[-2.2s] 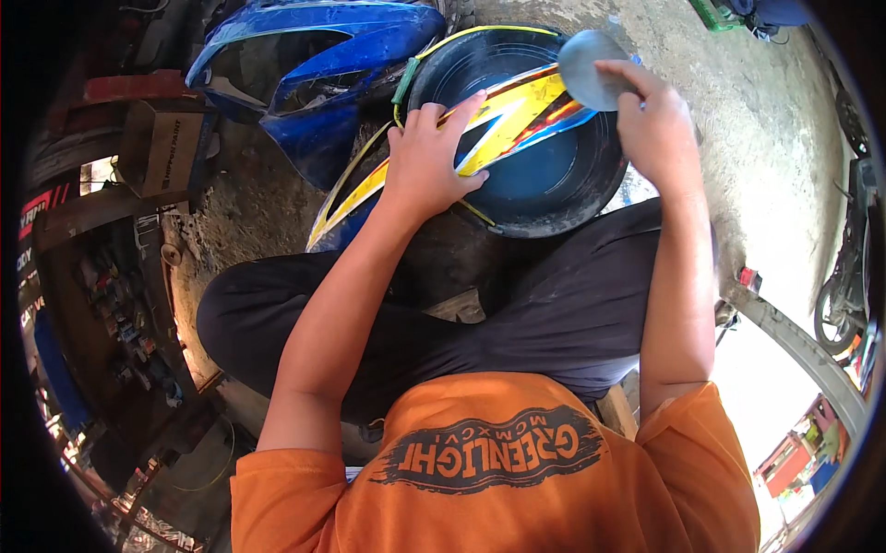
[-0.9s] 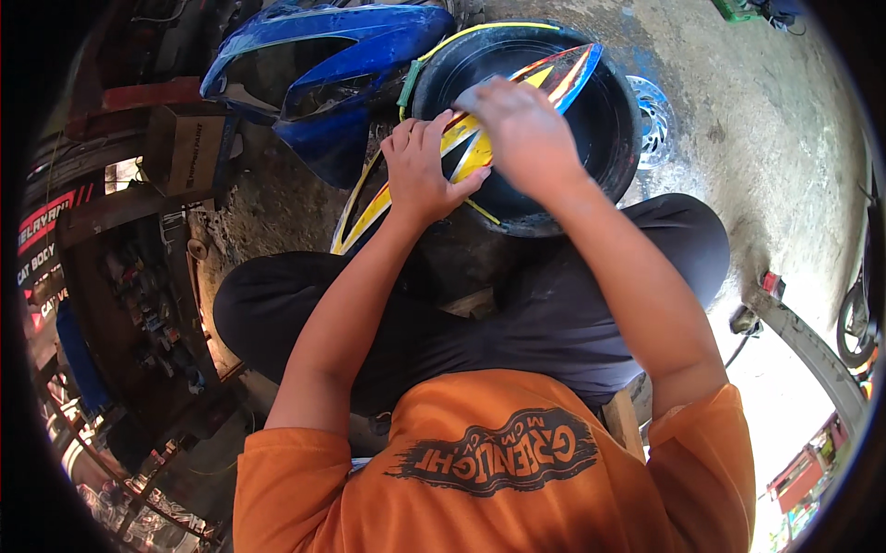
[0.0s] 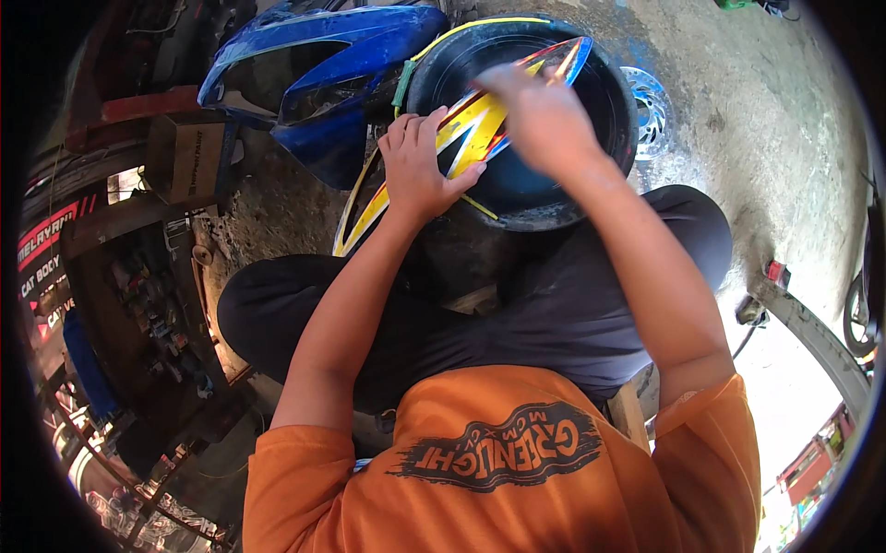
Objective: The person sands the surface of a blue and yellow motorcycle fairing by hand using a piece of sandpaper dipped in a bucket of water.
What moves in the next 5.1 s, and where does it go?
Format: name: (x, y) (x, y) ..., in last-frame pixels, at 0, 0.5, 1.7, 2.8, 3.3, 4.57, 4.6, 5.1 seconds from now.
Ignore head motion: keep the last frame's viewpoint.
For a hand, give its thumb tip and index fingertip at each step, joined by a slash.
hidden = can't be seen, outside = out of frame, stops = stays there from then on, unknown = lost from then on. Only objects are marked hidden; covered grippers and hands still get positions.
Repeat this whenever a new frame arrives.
yellow and blue striped motorcycle fairing: (462, 135) (462, 133) (466, 128) (440, 104) stops
round blue-grey sandpaper disc: (496, 80) (500, 70) (526, 65) (467, 102) (491, 86) (510, 78) (496, 92) (509, 73)
left hand: (479, 166)/(445, 111) (478, 165)/(445, 110) (477, 163)/(445, 109) (464, 137)/(428, 83) stops
right hand: (511, 101)/(489, 78) (522, 93)/(502, 68) (522, 100)/(506, 74) (496, 117)/(470, 103) (509, 107)/(485, 92) (493, 93)/(505, 103) (483, 107)/(497, 116) (495, 90)/(502, 106)

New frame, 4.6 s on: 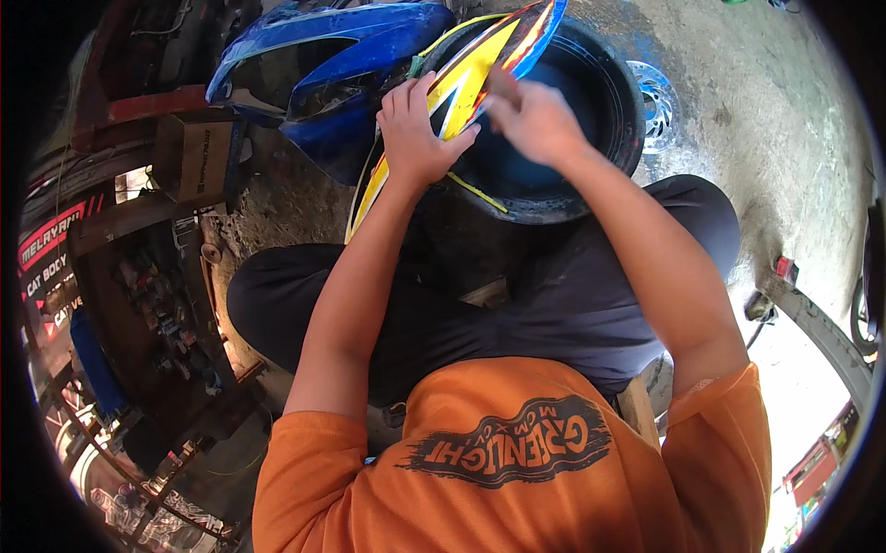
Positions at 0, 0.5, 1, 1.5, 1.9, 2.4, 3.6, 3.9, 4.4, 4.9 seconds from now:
round blue-grey sandpaper disc: (503, 87) (515, 68) (482, 116) (503, 89) (524, 64) (504, 84) (503, 77) (511, 69) (552, 45) (499, 56)
right hand: (490, 101)/(504, 111) (501, 84)/(508, 100) (482, 115)/(494, 121) (491, 103)/(506, 119) (517, 66)/(527, 86) (502, 87)/(514, 103) (495, 92)/(506, 94) (495, 85)/(507, 93) (524, 56)/(533, 68) (498, 69)/(512, 64)

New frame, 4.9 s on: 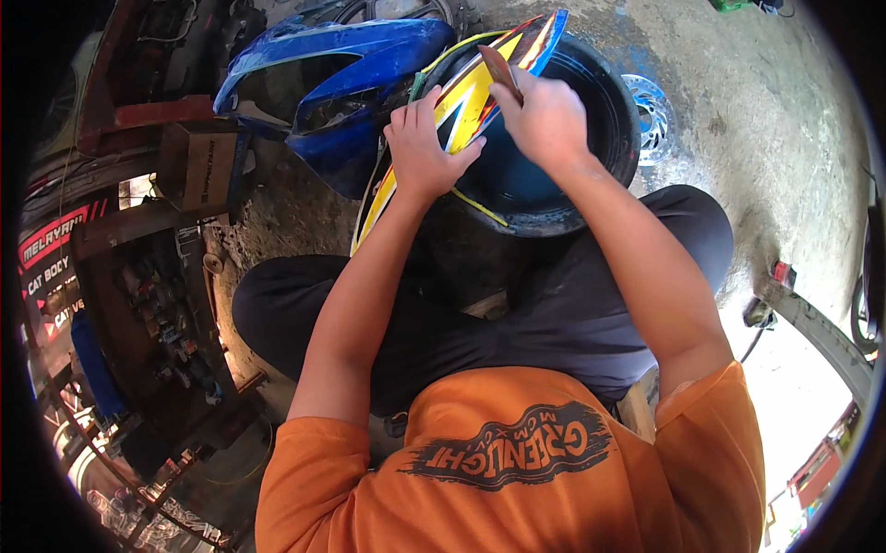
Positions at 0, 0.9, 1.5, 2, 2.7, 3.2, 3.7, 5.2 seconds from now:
round blue-grey sandpaper disc: (500, 72) (470, 115) (481, 97) (486, 84) (500, 87) (498, 94) (506, 81) (529, 62)
right hand: (499, 85)/(513, 80) (499, 121)/(474, 102) (503, 113)/(481, 94) (478, 103)/(505, 75) (488, 104)/(496, 111) (486, 109)/(493, 118) (498, 98)/(511, 104) (511, 87)/(526, 94)

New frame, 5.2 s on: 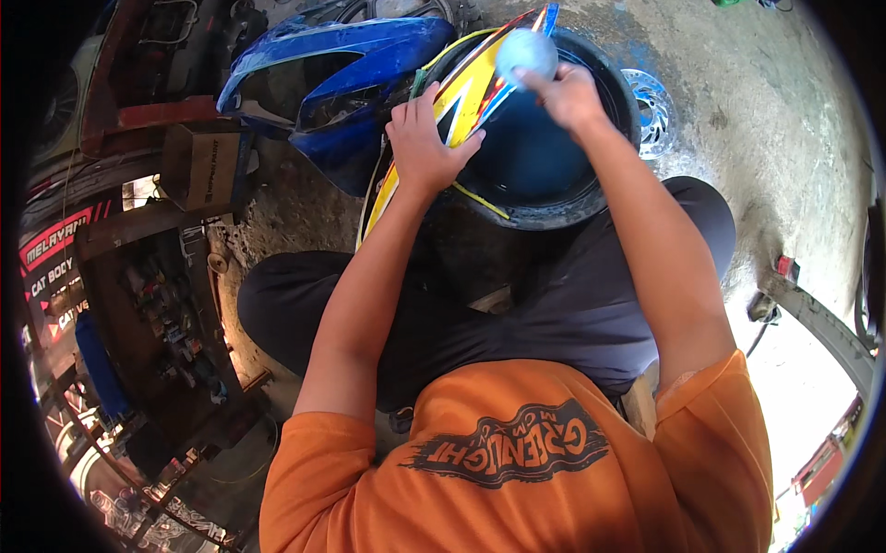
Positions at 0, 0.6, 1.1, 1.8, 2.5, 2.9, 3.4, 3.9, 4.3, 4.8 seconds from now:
round blue-grey sandpaper disc: (526, 58) (537, 52) (506, 69) (516, 71) (484, 98) (532, 51) (496, 89) (495, 89) (498, 77) (496, 86)
right hand: (509, 83)/(525, 89) (516, 75)/(534, 84) (515, 82)/(529, 84) (508, 91)/(523, 87) (496, 99)/(510, 95) (516, 77)/(530, 77) (502, 95)/(517, 90) (500, 96)/(516, 92) (503, 86)/(522, 84) (500, 95)/(515, 91)

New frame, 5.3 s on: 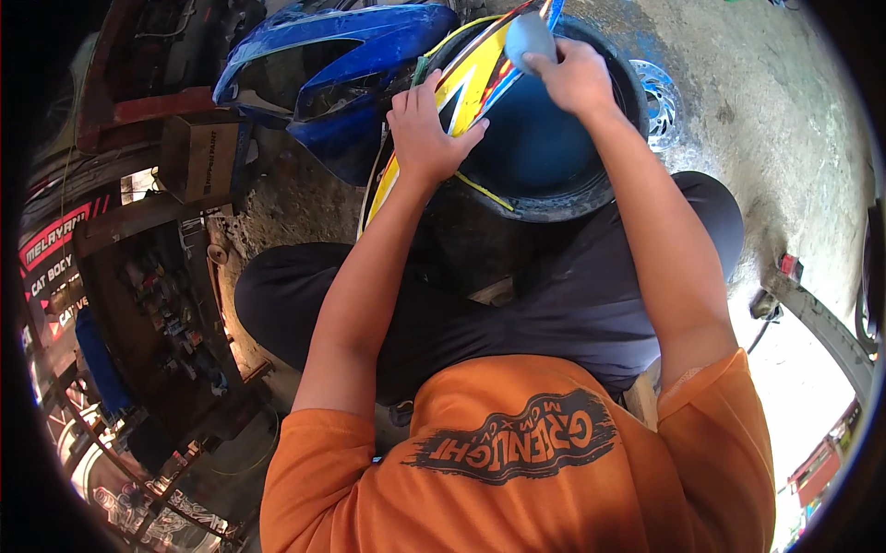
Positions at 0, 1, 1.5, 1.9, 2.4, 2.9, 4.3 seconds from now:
round blue-grey sandpaper disc: (530, 43) (507, 62) (487, 91) (500, 70) stops
right hand: (518, 68)/(534, 64) (503, 80)/(522, 76) (490, 101)/(508, 93) (500, 79)/(521, 77) (495, 84)/(518, 80) (492, 89)/(514, 83) (498, 82)/(516, 78)

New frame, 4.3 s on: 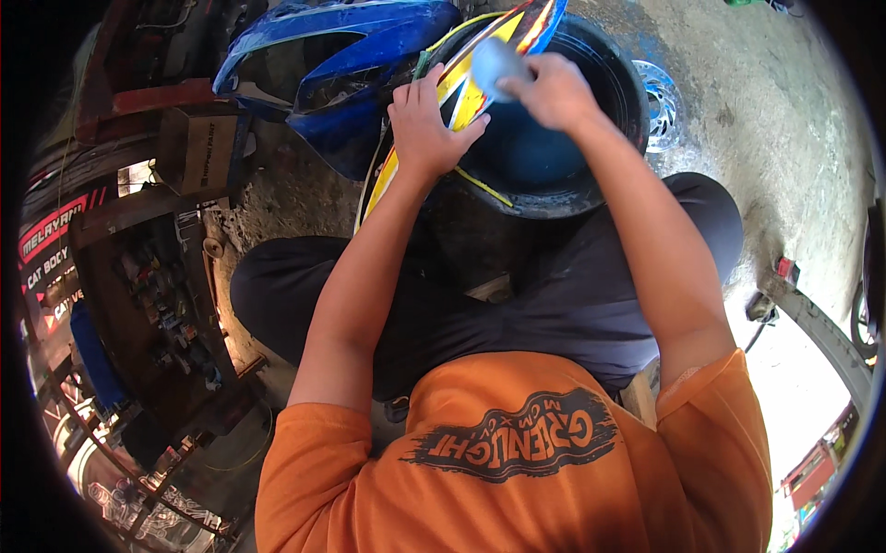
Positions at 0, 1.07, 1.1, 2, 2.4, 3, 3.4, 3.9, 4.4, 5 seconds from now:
round blue-grey sandpaper disc: (498, 69) (494, 73) (504, 61) (497, 70) (498, 69) (492, 77) (487, 82) (482, 91) (480, 92) (491, 78)
right hand: (501, 78)/(519, 75) (492, 89)/(514, 86) (501, 78)/(522, 78) (496, 84)/(517, 81) (500, 80)/(518, 76) (498, 88)/(513, 79) (492, 94)/(508, 85) (490, 102)/(502, 89) (492, 99)/(504, 90) (498, 93)/(510, 83)

